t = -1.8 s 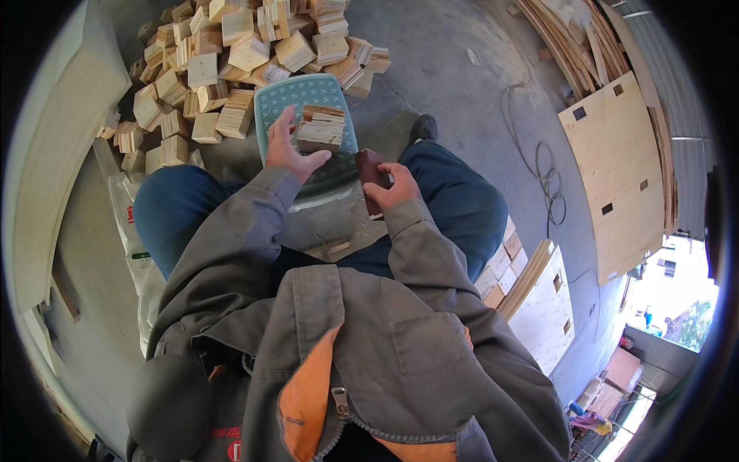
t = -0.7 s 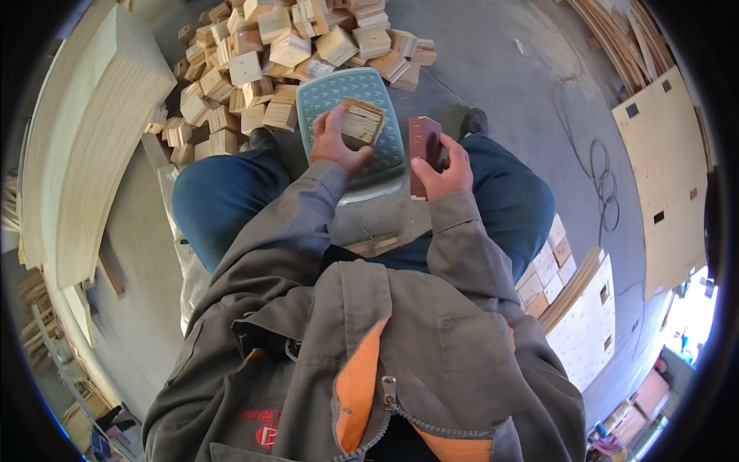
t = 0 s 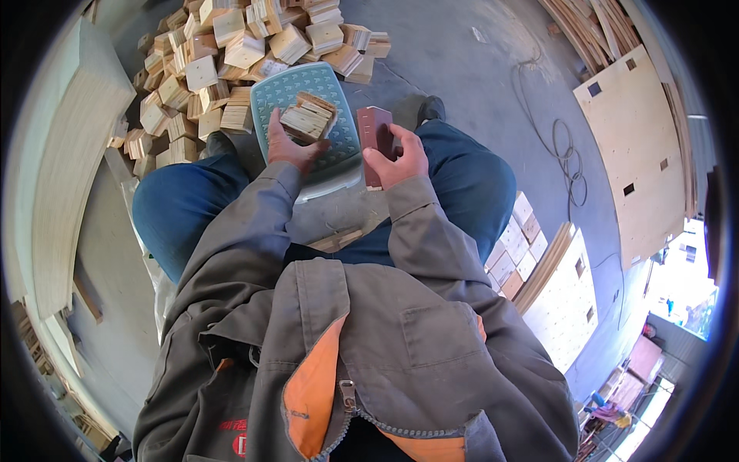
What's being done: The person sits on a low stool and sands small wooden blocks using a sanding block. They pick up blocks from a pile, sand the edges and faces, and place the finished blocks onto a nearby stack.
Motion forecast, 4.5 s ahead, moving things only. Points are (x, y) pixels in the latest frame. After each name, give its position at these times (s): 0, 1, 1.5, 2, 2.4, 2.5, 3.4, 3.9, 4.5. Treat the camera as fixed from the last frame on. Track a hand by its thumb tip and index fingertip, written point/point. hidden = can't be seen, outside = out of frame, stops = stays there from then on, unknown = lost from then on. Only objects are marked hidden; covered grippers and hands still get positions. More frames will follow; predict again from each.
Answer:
layered plywood block: (308, 119) (323, 119) (315, 125) (320, 119) (321, 122) (324, 121) (321, 128) (334, 113) (328, 126)
reddish-brown sanding block: (375, 143) (371, 137) (318, 101) (339, 121) (329, 93) (326, 79) (318, 89) (338, 151) (323, 79)
left hand: (327, 142)/(278, 109) (338, 141)/(293, 108) (335, 138)/(302, 108) (333, 134)/(306, 106) (334, 139)/(309, 106) (333, 140)/(308, 106) (338, 143)/(314, 110) (341, 134)/(319, 105) (338, 143)/(315, 108)
right hand: (369, 152)/(393, 126) (364, 154)/(383, 119) (323, 122)/(315, 92) (342, 154)/(333, 114) (330, 119)/(324, 83) (325, 101)/(320, 67) (316, 114)/(314, 79) (340, 181)/(329, 141) (317, 103)/(320, 70)

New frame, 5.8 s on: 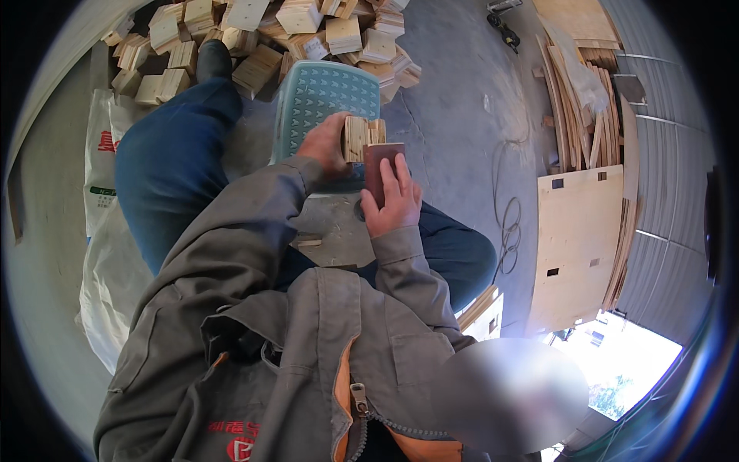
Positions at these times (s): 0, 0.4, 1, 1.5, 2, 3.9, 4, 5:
layered plywood block: (363, 136) (357, 141) (365, 137) (362, 141) (366, 136) (343, 130) (343, 130) (350, 124)
reddish-brown sanding block: (385, 173) (386, 124) (382, 179) (390, 103) (371, 179) (400, 174) (400, 174) (368, 169)
left hand: (353, 159)/(350, 118) (351, 162)/(349, 120) (353, 165)/(351, 118) (354, 165)/(353, 121) (363, 157)/(351, 119) (338, 153)/(323, 97) (339, 153)/(319, 95) (351, 149)/(330, 100)
right hand: (365, 196)/(383, 162) (371, 145)/(388, 112) (364, 204)/(381, 170) (375, 124)/(392, 93) (355, 207)/(368, 171) (390, 184)/(412, 164) (390, 184)/(411, 164) (351, 195)/(367, 166)

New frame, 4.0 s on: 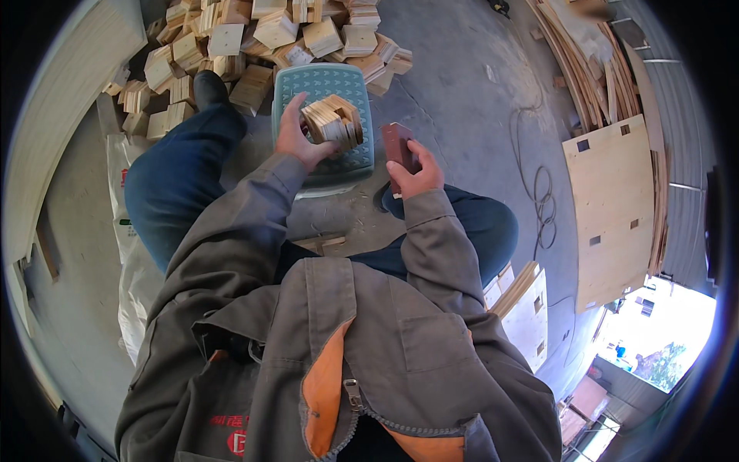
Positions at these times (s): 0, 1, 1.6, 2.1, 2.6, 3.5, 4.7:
reddish-brown sanding block: (398, 154) (359, 153) (380, 90) (351, 112) (367, 152) (373, 138) (370, 129)
left hand: (332, 146)/(302, 96) (345, 140)/(313, 98) (342, 143)/(322, 102) (341, 141)/(318, 103) (344, 143)/(321, 102) (341, 143)/(323, 103) (342, 146)/(328, 107)
right hand: (389, 166)/(408, 142) (349, 183)/(355, 150) (361, 115)/(378, 84) (341, 137)/(346, 104) (353, 179)/(360, 145) (360, 163)/(366, 130) (356, 156)/(361, 123)

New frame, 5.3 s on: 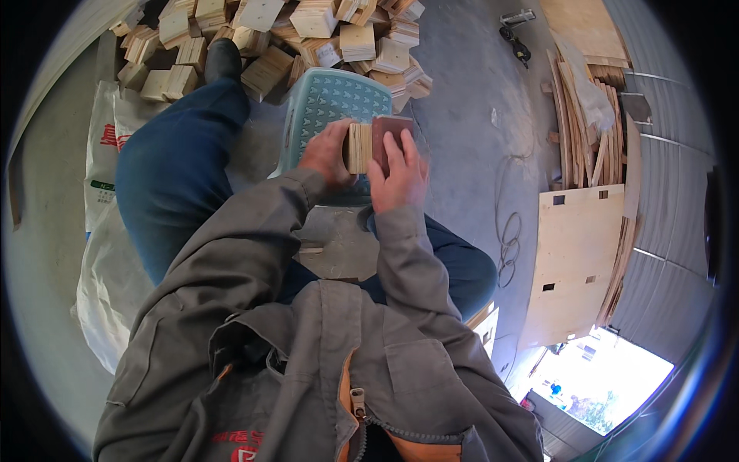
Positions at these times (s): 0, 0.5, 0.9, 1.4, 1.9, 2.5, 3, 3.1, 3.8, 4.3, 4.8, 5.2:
layered plywood block: (363, 148) (361, 149) (363, 149) (363, 149) (363, 151) (351, 150) (369, 140) (369, 145) (371, 151) (364, 147) (361, 131) (363, 148)
reddish-brown sanding block: (393, 142) (388, 131) (392, 131) (390, 149) (386, 131) (371, 107) (371, 173) (372, 185) (419, 112) (446, 220) (450, 217) (434, 211)
right hand: (371, 166)/(387, 136) (372, 153)/(387, 125) (376, 150)/(394, 121) (372, 172)/(388, 142) (368, 156)/(385, 126) (358, 131)/(370, 102) (354, 201)/(366, 169) (355, 214)/(365, 182) (408, 125)/(424, 106) (418, 215)/(436, 199) (409, 206)/(429, 189) (399, 202)/(418, 184)

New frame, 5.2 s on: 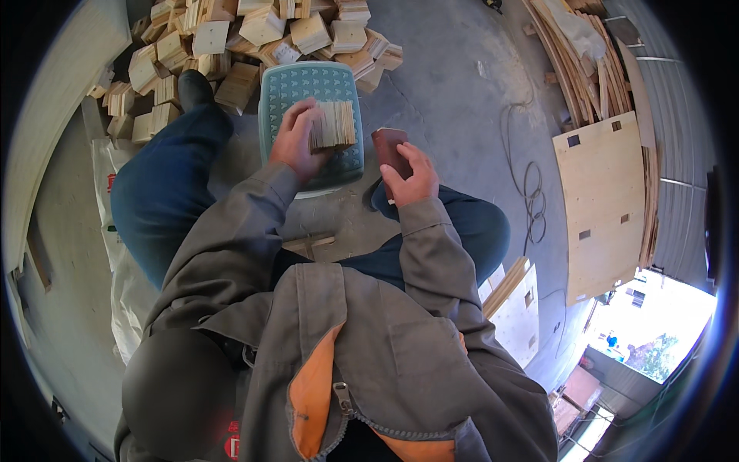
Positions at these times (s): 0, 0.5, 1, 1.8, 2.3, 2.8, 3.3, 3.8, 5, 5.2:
layered plywood block: (331, 126) (333, 125) (334, 126) (342, 125) (331, 112) (326, 118) (330, 139) (339, 150) (447, 296) (405, 305)
reddish-brown sanding block: (391, 158) (382, 155) (364, 125) (382, 165) (340, 162) (324, 121) stops
left hand: (331, 150)/(318, 108) (331, 154)/(311, 103) (332, 151)/(317, 106) (336, 148)/(320, 106) (328, 139)/(302, 85) (323, 135)/(322, 109) (304, 128)/(327, 126) (292, 115)/(335, 122) (299, 117)/(306, 128) (299, 119)/(303, 128)
right hand: (385, 169)/(401, 146) (369, 178)/(389, 146) (354, 146)/(367, 113) (385, 160)/(386, 149) (346, 152)/(361, 132) (385, 141)/(390, 131) (393, 146)/(393, 134) (360, 187)/(396, 123) (445, 307)/(456, 305) (397, 313)/(419, 306)

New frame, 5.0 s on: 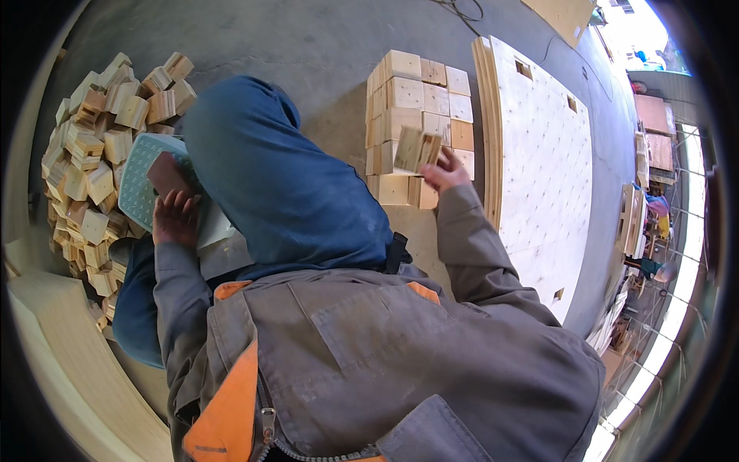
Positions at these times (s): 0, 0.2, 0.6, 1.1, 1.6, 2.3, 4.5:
layered plywood block: (418, 151) (397, 195) (403, 193) stops
left hand: (157, 197)/(173, 191) (160, 197)/(173, 192) (168, 198)/(176, 192) (174, 198)/(179, 192) (176, 199)/(179, 192) (178, 199)/(179, 191) (182, 197)/(183, 189)
right hand: (421, 166)/(442, 147) (393, 210)/(415, 181) (388, 210)/(420, 184) (390, 205)/(421, 179) (388, 211)/(406, 174) (404, 200)/(402, 175) (393, 206)/(400, 177)

